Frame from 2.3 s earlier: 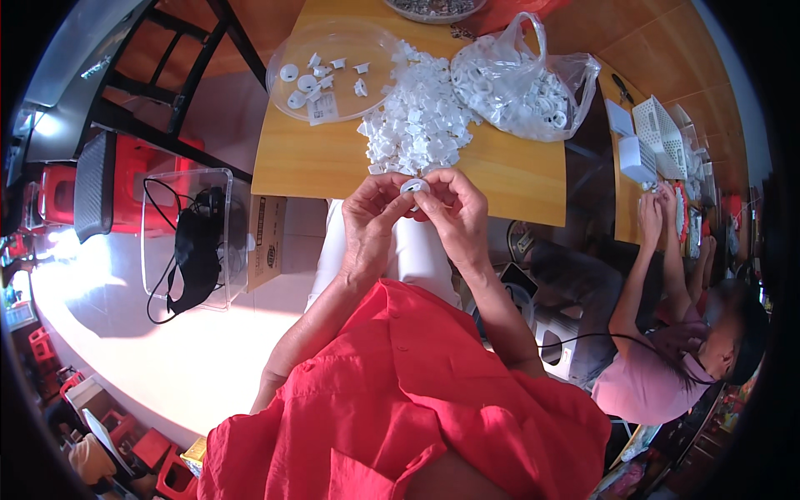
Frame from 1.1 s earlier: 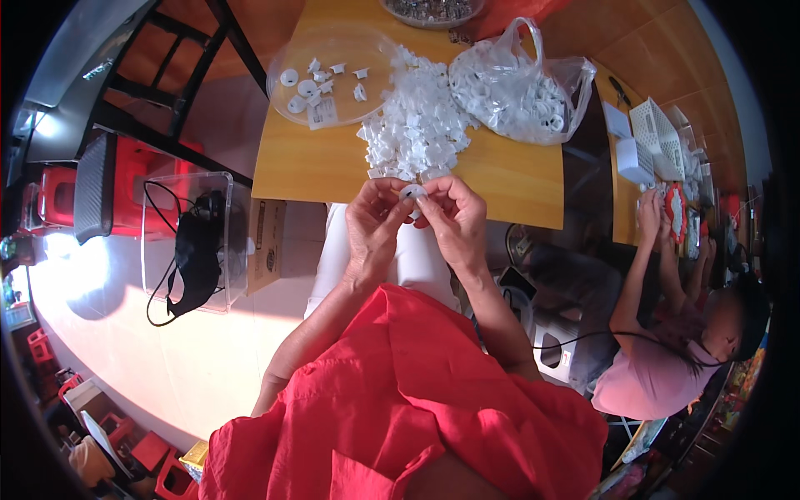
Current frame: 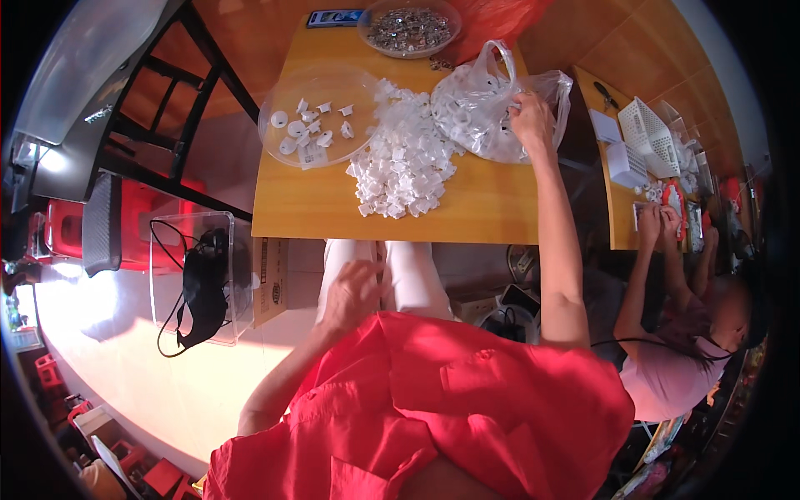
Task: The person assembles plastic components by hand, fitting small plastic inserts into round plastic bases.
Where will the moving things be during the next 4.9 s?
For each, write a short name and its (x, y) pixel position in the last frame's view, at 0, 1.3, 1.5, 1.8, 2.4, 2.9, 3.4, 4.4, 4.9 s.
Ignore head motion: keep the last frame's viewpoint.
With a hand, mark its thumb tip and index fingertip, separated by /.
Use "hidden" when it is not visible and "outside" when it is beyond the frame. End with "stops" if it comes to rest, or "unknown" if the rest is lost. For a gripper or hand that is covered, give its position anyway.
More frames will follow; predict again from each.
white round plastic base: hidden hidden hidden hidden (517, 112) (429, 221) (403, 241) stops
left hand: (375, 285)/(374, 263) (361, 354)/(357, 350) (355, 334)/(353, 330) (361, 306)/(363, 302) (380, 240)/(384, 236) (419, 221)/(428, 204) (390, 242)/(402, 228) (379, 234)/(409, 233) (381, 237)/(407, 235)
right hand: (518, 103)/(518, 99) (415, 357)/(413, 352) (431, 297)/(432, 297) (516, 107)/(514, 103) (524, 112)/(525, 111) (441, 212)/(437, 210) (478, 188)/(480, 183) (465, 184)/(462, 184) (463, 190)/(462, 188)

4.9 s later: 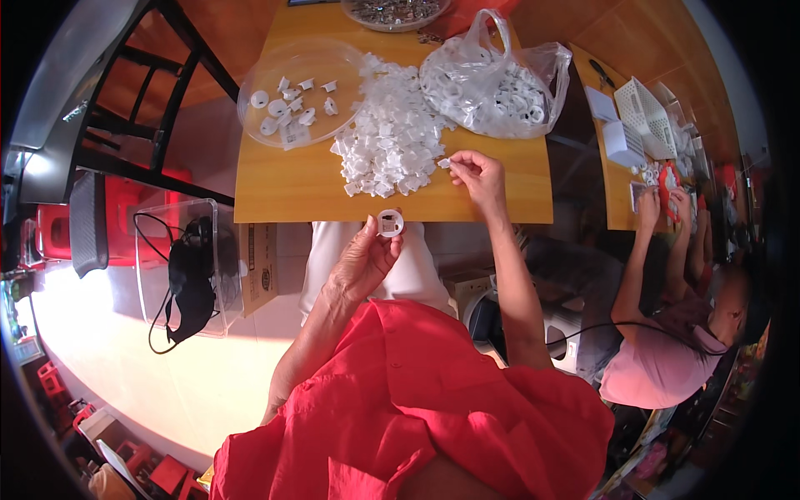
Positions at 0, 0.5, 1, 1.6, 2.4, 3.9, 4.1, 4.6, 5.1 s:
white round plastic base: (390, 224) (389, 226) (396, 230) (399, 230) (401, 230) (411, 224) stops
small white plastic insert: (444, 164) (442, 175) (433, 195) (403, 229) (405, 232) (413, 226) (414, 226) (415, 225) hidden
left hand: (365, 216)/(393, 213) (366, 218)/(392, 215) (374, 222)/(392, 220) (380, 226)/(389, 222) (384, 228)/(393, 222) (394, 227)/(410, 212) stops
right hand: (453, 165)/(451, 163) (453, 181)/(456, 170) (442, 204)/(443, 188) (421, 234)/(417, 218) (420, 237)/(417, 224) (433, 232)/(426, 220) (427, 238)/(418, 222) (428, 232)/(421, 215) (426, 231)/(421, 221)

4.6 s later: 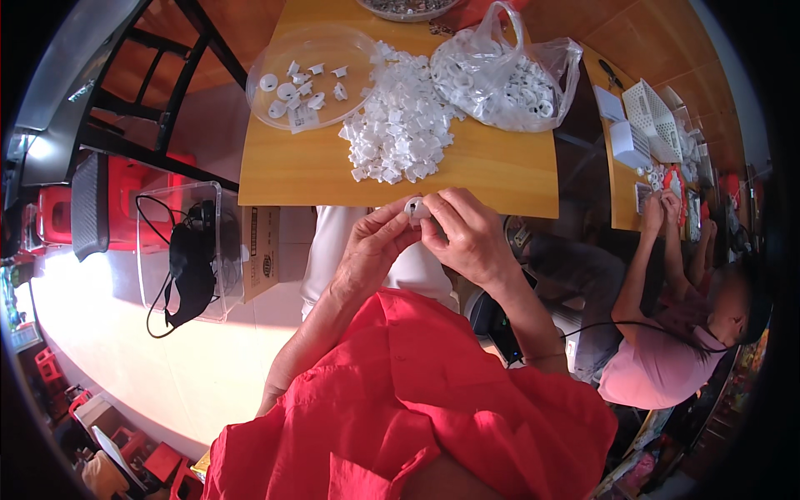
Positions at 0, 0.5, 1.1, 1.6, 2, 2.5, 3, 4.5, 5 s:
white round plastic base: (416, 209) (415, 210) (408, 208) (412, 207) (411, 207) (405, 206) (404, 208) (397, 203) (397, 204)
left hand: (401, 215)/(415, 199) (403, 215)/(416, 199) (396, 214)/(412, 201) (398, 213)/(412, 199) (401, 213)/(412, 200) (401, 211)/(412, 199) (398, 211)/(407, 200) (394, 209)/(395, 195) (394, 210)/(393, 201)
right hand: (434, 219)/(429, 201) (433, 217)/(429, 207) (424, 217)/(417, 202) (430, 216)/(428, 207) (427, 218)/(429, 212) (422, 221)/(417, 208) (419, 216)/(418, 191) (407, 210)/(405, 197) (409, 209)/(407, 198)

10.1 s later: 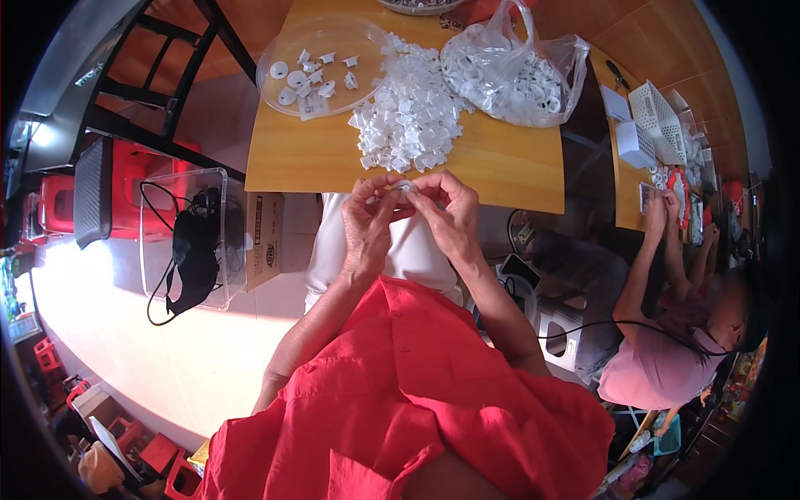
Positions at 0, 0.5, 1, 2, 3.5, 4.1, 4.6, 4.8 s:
white round plastic base: (402, 186) (405, 189) (408, 190) (402, 188) (408, 190) (411, 195) (418, 198) (420, 201)
small white plastic insert: hidden hidden hidden hidden (414, 190) (418, 197) (425, 200) (427, 203)
left hand: (395, 189)/(399, 178) (397, 193)/(402, 182) (405, 200)/(408, 177) (400, 192)/(399, 178) (403, 203)/(404, 175) (405, 211)/(409, 181) (409, 210)/(413, 186) (413, 213)/(416, 191)
right hand: (412, 192)/(413, 190) (411, 193)/(416, 192) (416, 186)/(420, 186) (413, 195)/(415, 189) (418, 195)/(415, 181) (420, 206)/(421, 193) (424, 209)/(426, 193) (428, 213)/(428, 197)

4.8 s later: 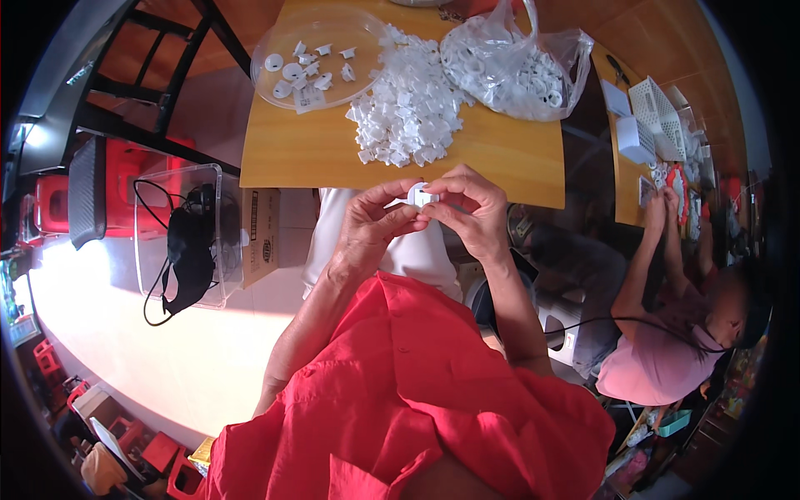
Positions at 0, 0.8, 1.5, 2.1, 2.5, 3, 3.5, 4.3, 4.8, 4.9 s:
white round plastic base: (420, 195) (423, 188) (418, 189) (419, 192) (420, 192) (415, 193) (409, 194) (406, 190) stops
small white plastic insert: (428, 197) (425, 191) (423, 193) hidden hidden hidden (410, 196) hidden hidden hidden
left hand: (413, 208)/(416, 185) (415, 202)/(417, 177) (412, 205)/(413, 178) (414, 207)/(417, 181) (415, 209)/(417, 181) (412, 204)/(413, 184) (405, 200)/(397, 190) (403, 198)/(396, 184) stops
right hand: (429, 208)/(429, 192) (429, 195)/(432, 172) (429, 202)/(429, 176) (426, 203)/(431, 186) (429, 201)/(431, 184) (424, 203)/(425, 182) (416, 204)/(422, 191) unknown

